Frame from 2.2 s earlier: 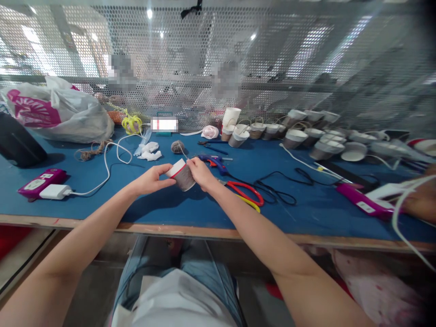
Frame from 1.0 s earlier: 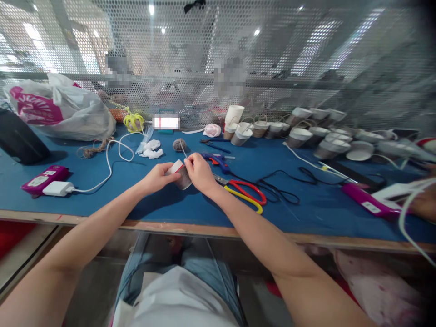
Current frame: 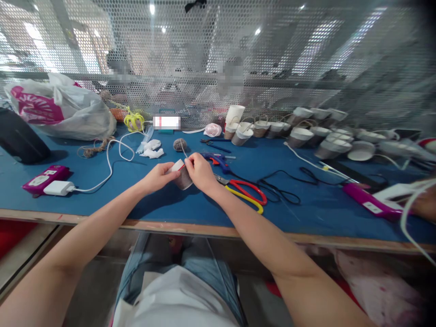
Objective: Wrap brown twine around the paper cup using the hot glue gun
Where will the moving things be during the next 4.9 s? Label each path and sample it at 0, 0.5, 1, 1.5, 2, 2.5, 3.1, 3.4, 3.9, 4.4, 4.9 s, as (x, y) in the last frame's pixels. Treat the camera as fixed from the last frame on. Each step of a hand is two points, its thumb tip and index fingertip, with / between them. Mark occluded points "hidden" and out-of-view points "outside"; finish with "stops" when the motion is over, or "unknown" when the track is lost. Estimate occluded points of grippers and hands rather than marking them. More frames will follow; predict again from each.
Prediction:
blue hot glue gun: (219, 160) (219, 160) (214, 156) (216, 147) (209, 157) (203, 161) (204, 161) (206, 160) (207, 157) stops
right hand: (187, 160)/(187, 164) (206, 146)/(205, 147) (213, 155)/(216, 152) (208, 160)/(209, 162) (203, 169)/(208, 176) (201, 173)/(210, 183) (202, 173)/(210, 182) (202, 172)/(212, 182) (203, 170)/(209, 178) stops

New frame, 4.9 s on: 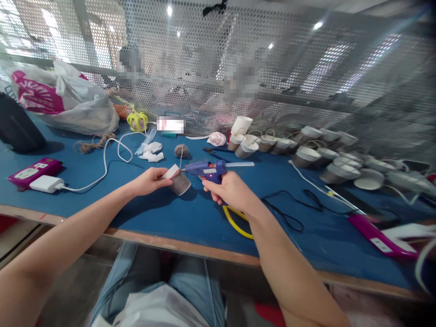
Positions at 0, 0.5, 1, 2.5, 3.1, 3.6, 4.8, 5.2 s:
blue hot glue gun: (210, 170) (204, 174) (205, 174) (223, 172) stops
brown twine strand: (181, 159) (181, 159) (181, 159) (184, 159) (192, 164) (191, 161) (187, 160) (187, 160)
right hand: (204, 182)/(207, 191) (200, 187)/(204, 195) (201, 187)/(204, 196) (185, 160)/(183, 171) (196, 157)/(196, 162) (193, 160)/(193, 166) (184, 167)/(185, 173) (183, 166)/(184, 173)

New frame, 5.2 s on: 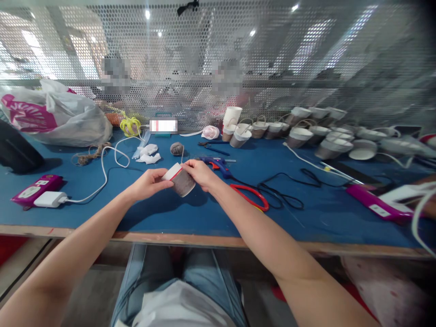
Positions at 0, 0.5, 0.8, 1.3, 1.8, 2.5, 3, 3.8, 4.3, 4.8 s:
twine-wrapped paper cup: (181, 180) (179, 174) (174, 171) (179, 179) (185, 190) (185, 190) (184, 187) (181, 184) (178, 179) (177, 178)
blue hot glue gun: (219, 164) (219, 164) (219, 164) (219, 164) (219, 164) (219, 164) (219, 164) (214, 149) (206, 160) (204, 168)
brown twine strand: (183, 157) (183, 154) (181, 156) (178, 158) (173, 165) (163, 166) (166, 162) stops
left hand: (174, 184)/(174, 182) (173, 179)/(172, 179) (172, 180)/(173, 174) (174, 182)/(174, 181) (181, 191)/(180, 192) (182, 187)/(182, 186) (180, 192)/(181, 188) (177, 187)/(177, 186) (175, 182)/(174, 181) (175, 181)/(172, 182)
right hand: (180, 164)/(182, 170) (183, 155)/(180, 169) (175, 178)/(174, 168) (175, 163)/(170, 168) (174, 150)/(172, 155) (178, 174)/(180, 177) (200, 155)/(200, 159) (216, 161)/(216, 157) (203, 175)/(200, 173) (199, 178)/(205, 184)

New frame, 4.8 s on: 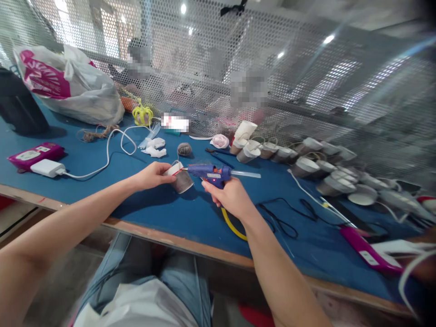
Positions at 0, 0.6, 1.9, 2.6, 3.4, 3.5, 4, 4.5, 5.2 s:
right hand: (204, 182)/(208, 189) (203, 184)/(210, 193) (205, 185)/(216, 197) (207, 183)/(216, 195) stops

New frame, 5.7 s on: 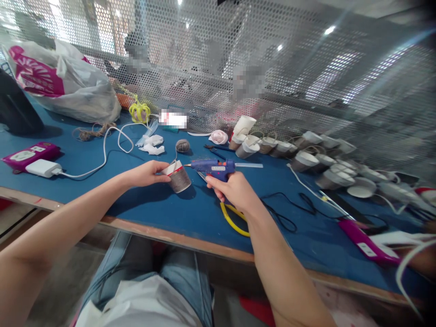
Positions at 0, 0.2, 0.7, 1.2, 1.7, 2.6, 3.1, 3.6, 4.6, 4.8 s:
twine-wrapped paper cup: (178, 176) (178, 177) (179, 176) (180, 178) (181, 178) (183, 183) (183, 184) (183, 184) (179, 183) (178, 184)
blue hot glue gun: (217, 169) (220, 164) (214, 160) hidden hidden (219, 166) stops
brown twine strand: (176, 155) (176, 155) (176, 155) (176, 155) (177, 158) (189, 171) (188, 171) (180, 163) stops
left hand: (172, 180)/(172, 180) (172, 180)/(172, 180) (172, 180)/(171, 180) (173, 182)/(171, 182) (174, 182)/(173, 182) (176, 186)/(175, 186) (176, 186)/(175, 186) (177, 187)/(176, 187) (180, 188)/(179, 184) (180, 188)/(179, 185)
right hand: (207, 178)/(212, 187) (210, 174)/(216, 176) (212, 161)/(212, 168) (187, 151)/(192, 160) (181, 159)/(183, 161) (192, 164)/(195, 168) (190, 166)/(194, 172) (188, 168)/(192, 176) stops

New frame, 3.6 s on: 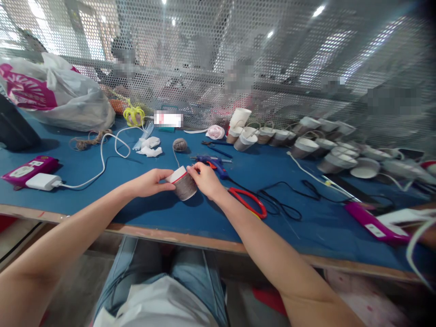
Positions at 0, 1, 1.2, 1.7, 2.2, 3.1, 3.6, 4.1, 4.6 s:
blue hot glue gun: (216, 163) (216, 163) (216, 163) (216, 163) (216, 163) (216, 163) (216, 163) (216, 163) (214, 150)
brown twine strand: (178, 163) (181, 162) (179, 163) (177, 163) (176, 161) (178, 162) (179, 166) (170, 156) (170, 156)
right hand: (186, 167)/(191, 174) (187, 164)/(190, 172) (185, 166)/(189, 173) (184, 168)/(187, 174) (182, 169)/(185, 174) (185, 168)/(188, 173) (174, 155)/(177, 160) (217, 150)/(220, 156) (214, 161)/(217, 155)

